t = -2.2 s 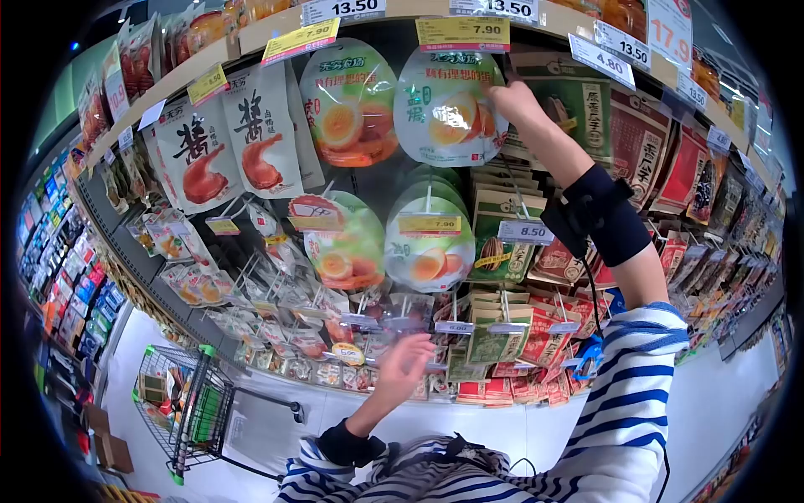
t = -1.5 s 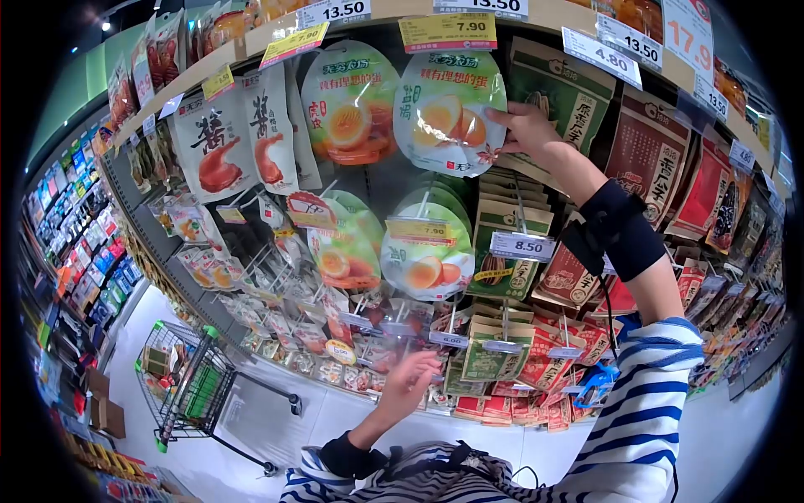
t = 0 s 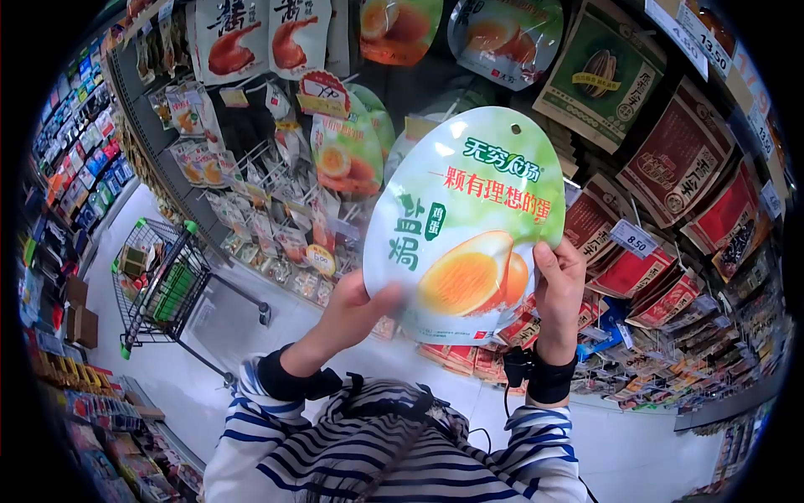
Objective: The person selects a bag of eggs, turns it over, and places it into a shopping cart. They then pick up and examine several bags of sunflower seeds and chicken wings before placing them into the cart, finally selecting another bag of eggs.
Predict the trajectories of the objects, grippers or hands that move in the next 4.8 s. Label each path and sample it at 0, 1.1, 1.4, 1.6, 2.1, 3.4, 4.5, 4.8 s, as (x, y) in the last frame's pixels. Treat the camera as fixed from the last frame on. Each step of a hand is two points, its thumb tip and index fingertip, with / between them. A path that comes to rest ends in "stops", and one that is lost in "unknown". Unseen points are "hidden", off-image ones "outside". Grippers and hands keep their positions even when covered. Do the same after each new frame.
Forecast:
green and white oval egg bag: (465, 226) (464, 245) (464, 244) (466, 242) (464, 242) (441, 200) (483, 269) (473, 267)
left hand: (401, 287)/(410, 279) (409, 311)/(421, 309) (410, 304)/(422, 300) (410, 302)/(422, 297) (420, 319)/(427, 295) (440, 314)/(430, 275) (415, 326)/(413, 282) (426, 336)/(423, 299)
right hand: (541, 243)/(526, 229) (520, 311)/(511, 289) (521, 310)/(511, 287) (519, 309)/(511, 287) (517, 303)/(511, 283) (493, 344)/(534, 288) (546, 307)/(531, 284) (557, 305)/(560, 270)

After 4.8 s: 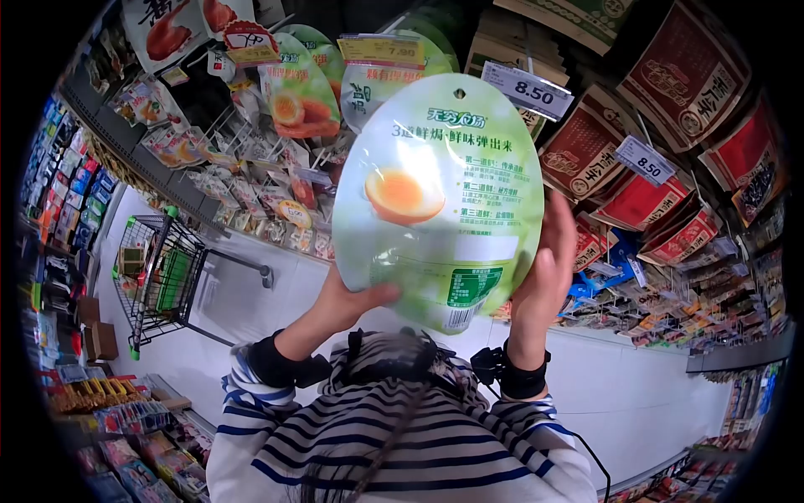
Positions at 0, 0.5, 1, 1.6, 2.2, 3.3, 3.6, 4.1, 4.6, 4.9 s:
green and white oval egg bag: (438, 201) (426, 183) (417, 177) (419, 181) (422, 183) (420, 186) (416, 188) (416, 184) (418, 179) (385, 193)
left hand: (393, 290)/(389, 245) (388, 282)/(380, 232) (376, 286)/(369, 235) (370, 289)/(365, 233) (376, 291)/(371, 233) (369, 301)/(363, 239) (367, 299)/(362, 242) (376, 286)/(367, 235) (381, 278)/(374, 234) (346, 279)/(345, 252)
right hand: (551, 245)/(554, 199) (458, 314)/(467, 259) (472, 305)/(482, 252) (499, 307)/(505, 252) (456, 327)/(459, 270) (505, 343)/(503, 272) (507, 314)/(542, 253) (487, 288)/(501, 241) (492, 270)/(488, 236) (465, 270)/(457, 234)

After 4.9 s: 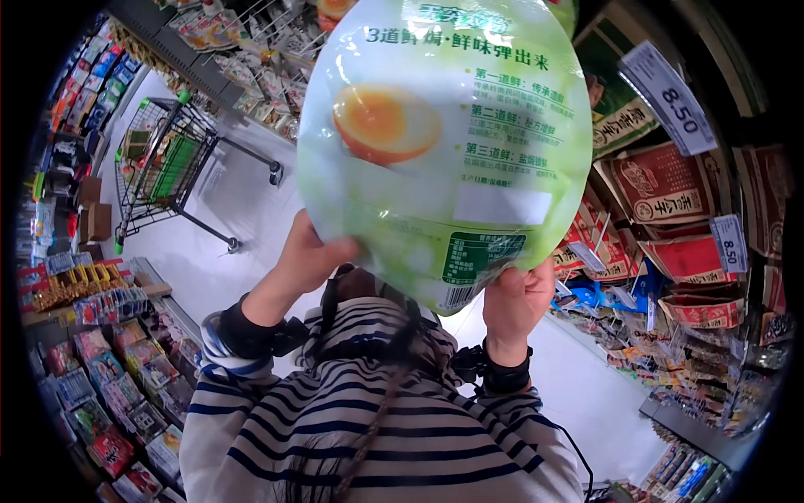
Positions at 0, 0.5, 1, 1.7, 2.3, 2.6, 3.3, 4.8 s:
green and white oval egg bag: (443, 141) (239, 155) (118, 234) (104, 216) (72, 225) (74, 222) (79, 214) (151, 151)
wire shopping cart with green trim: (163, 163) (163, 163) (163, 163) (163, 163) (162, 158) (161, 161) (171, 166) (147, 145)
left hand: (356, 241)/(364, 199) (177, 267)/(193, 248) (107, 304)/(113, 288) (96, 247)/(100, 238) (70, 244)/(73, 239) unknown
right hand: (515, 288)/(517, 228) (303, 254)/(308, 205) (136, 269)/(136, 246) (126, 172)/(129, 179) (154, 157)/(152, 163) (158, 147)/(157, 154) (183, 150)/(180, 159) (135, 182)/(138, 179)

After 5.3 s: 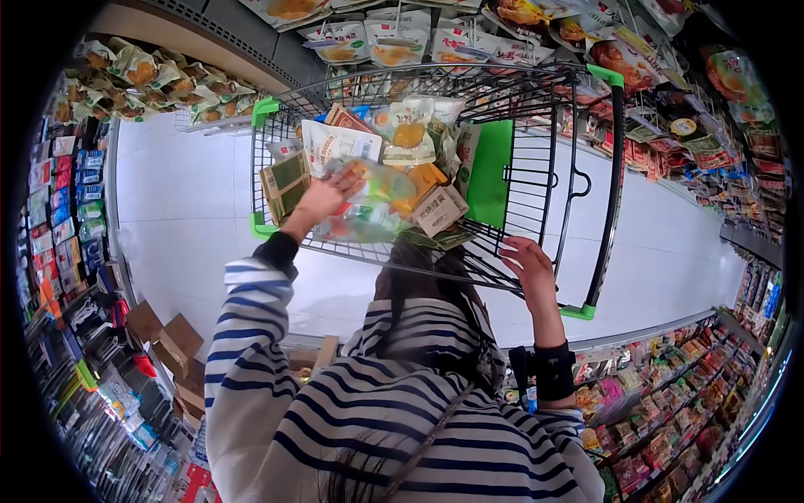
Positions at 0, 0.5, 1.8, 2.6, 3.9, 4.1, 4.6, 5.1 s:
wire shopping cart with green trim: (433, 182) (433, 182) (552, 272) (581, 165) stops
left hand: (341, 196)/(362, 182) (343, 220)/(357, 205) (629, 327)/(639, 312) (774, 233)/(774, 213) unknown
right hand: (523, 247)/(513, 242) (534, 260)/(521, 257) (650, 360)/(646, 354) (764, 252)/(762, 244) unknown

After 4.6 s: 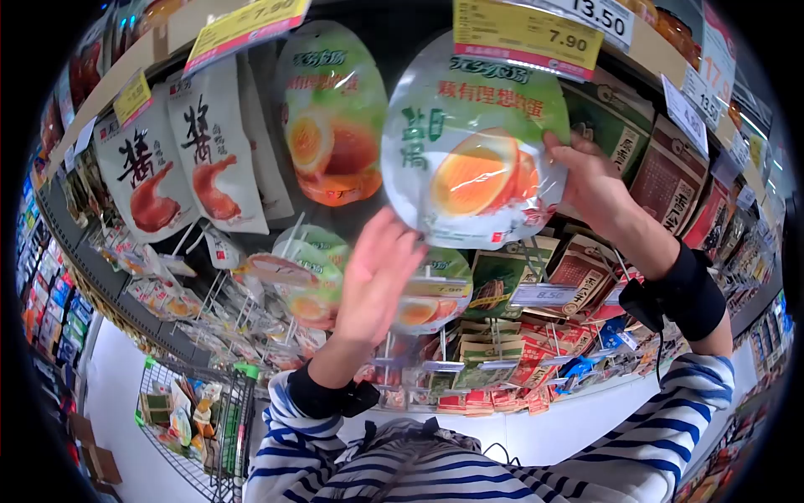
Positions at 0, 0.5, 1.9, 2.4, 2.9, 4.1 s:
green and white oval egg bag: (475, 145) (455, 159) (428, 156) hidden hidden (456, 137)
green and white oval egg bag: hidden hidden (487, 133) (519, 145) (497, 147) hidden
left hand: (399, 243)/(397, 206) (441, 238)/(419, 197) (394, 225)/(399, 195) unknown
right hand: (548, 142)/(530, 134) (587, 112)/(545, 110) (503, 88)/(494, 79) (545, 74)/(522, 71) (513, 58)/(503, 52) (592, 87)/(568, 80)

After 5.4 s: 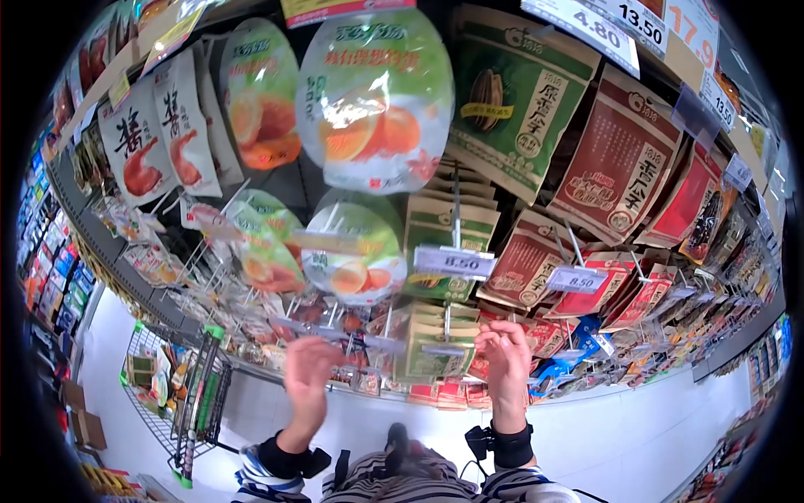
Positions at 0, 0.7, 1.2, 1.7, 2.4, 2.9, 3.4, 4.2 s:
green sunflower seed bag: (446, 255) (446, 255) (446, 255) (446, 259) (451, 268) (448, 321) (424, 337) (424, 343)
left hand: (328, 358)/(317, 339) (360, 454)/(354, 440) (402, 382)/(398, 367) (394, 348)/(391, 334) (376, 344)/(375, 329) (377, 344)/(379, 328) (394, 380)/(389, 350) (395, 382)/(390, 359)
right hand: (505, 338)/(495, 326) (487, 417)/(482, 410) (497, 301)/(499, 285) (470, 256)/(486, 240) (453, 280)/(457, 270) (469, 337)/(467, 322) (448, 366)/(443, 345) (450, 376)/(440, 358)

